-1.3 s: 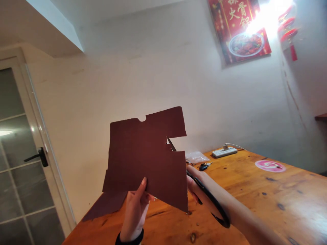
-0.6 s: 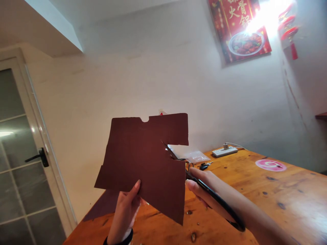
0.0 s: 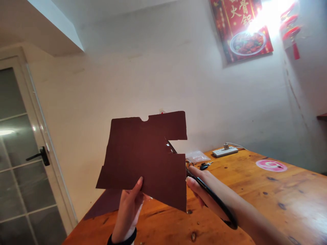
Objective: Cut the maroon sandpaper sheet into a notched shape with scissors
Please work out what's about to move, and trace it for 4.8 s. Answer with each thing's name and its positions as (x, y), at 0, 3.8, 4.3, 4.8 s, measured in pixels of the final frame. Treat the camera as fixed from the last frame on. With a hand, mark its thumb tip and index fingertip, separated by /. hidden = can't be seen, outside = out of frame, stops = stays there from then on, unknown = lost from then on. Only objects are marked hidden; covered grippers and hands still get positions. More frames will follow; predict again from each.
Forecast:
notched maroon sandpaper sheet: (144, 155) (140, 172) stops
black-handled scissors: (196, 180) (186, 191) stops
left hand: (143, 179)/(140, 193) (118, 187)/(119, 186) unknown
right hand: (183, 177)/(180, 181) (182, 199)/(192, 199) unknown

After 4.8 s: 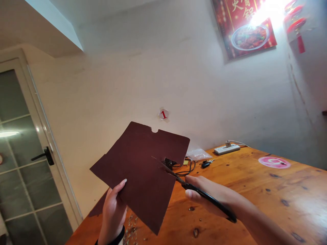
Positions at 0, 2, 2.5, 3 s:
right hand: (181, 193)/(186, 195) (182, 196)/(186, 196) (188, 194)/(194, 196) unknown

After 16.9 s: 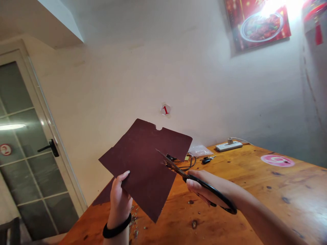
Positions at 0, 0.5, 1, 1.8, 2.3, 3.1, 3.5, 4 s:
right hand: (185, 181)/(194, 190) (180, 186)/(194, 191) stops

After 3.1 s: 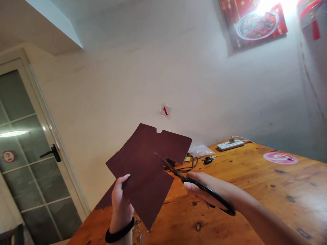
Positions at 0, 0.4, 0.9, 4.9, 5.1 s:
notched maroon sandpaper sheet: (148, 167) (148, 167) (148, 167) (145, 150) (145, 150)
black-handled scissors: (188, 180) (188, 180) (188, 180) (202, 176) (205, 176)
left hand: (132, 177)/(129, 176) (133, 178)/(129, 178) (133, 178)/(129, 177) (155, 175)/(152, 176) (152, 172)/(152, 177)
right hand: (180, 185)/(194, 191) (180, 185)/(195, 191) (180, 184)/(195, 192) (194, 177)/(174, 171) (198, 178)/(178, 182)

